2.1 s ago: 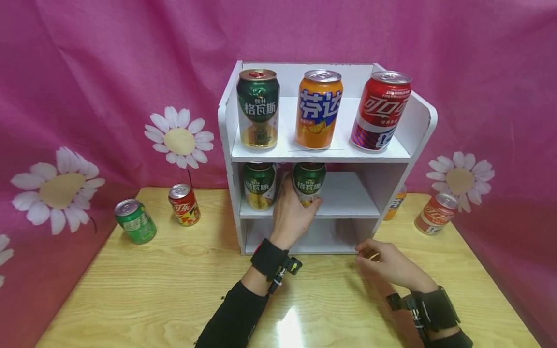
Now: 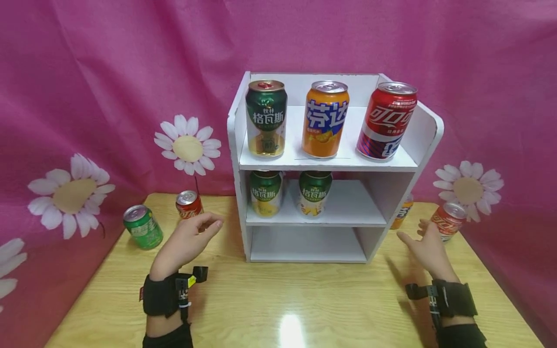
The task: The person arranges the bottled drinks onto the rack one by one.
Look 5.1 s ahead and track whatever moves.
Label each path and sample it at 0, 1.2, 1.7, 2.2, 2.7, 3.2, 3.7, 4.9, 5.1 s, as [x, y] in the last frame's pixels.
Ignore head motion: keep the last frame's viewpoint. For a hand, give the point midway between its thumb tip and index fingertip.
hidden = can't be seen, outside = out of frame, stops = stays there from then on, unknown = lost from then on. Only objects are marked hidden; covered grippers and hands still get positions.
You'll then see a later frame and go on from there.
orange Fanta can: [401, 213] hidden hidden [405, 229] [406, 248] [401, 233] [375, 210] [364, 198] [364, 197]

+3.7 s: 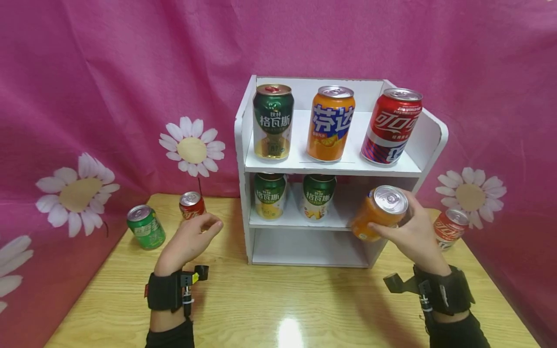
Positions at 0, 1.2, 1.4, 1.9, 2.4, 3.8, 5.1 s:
orange Fanta can: [379, 214] [368, 202] [367, 201] [367, 199] stops
right hand: [376, 206] [363, 196] stops

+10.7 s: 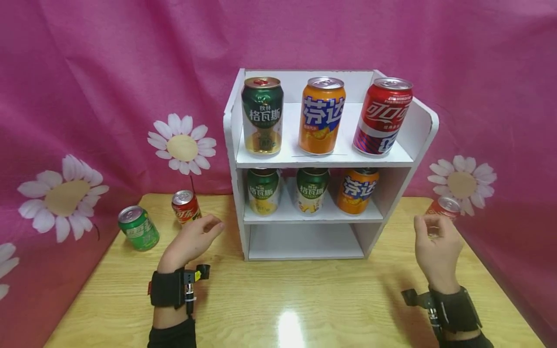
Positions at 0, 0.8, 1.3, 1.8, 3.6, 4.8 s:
small red Coca-Cola can: [440, 215] [439, 218] [439, 218] [439, 219] hidden [310, 248]
right hand: [417, 217] [445, 209] [433, 211] [435, 212] unknown

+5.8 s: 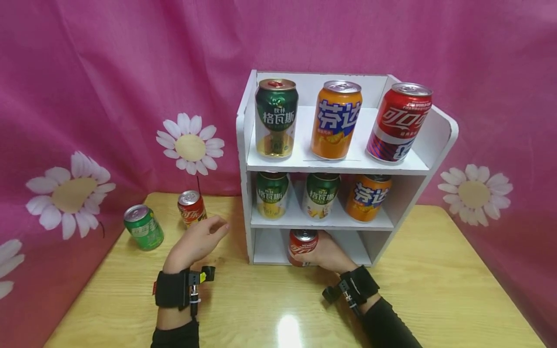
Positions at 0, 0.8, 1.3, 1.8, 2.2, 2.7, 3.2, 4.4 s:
small red Coca-Cola can: [302, 246] [287, 241] [282, 241] [277, 240] [274, 239] stops
right hand: [298, 240] [284, 232] [281, 233] [276, 232] [273, 230] [272, 225] [272, 231] [271, 234]

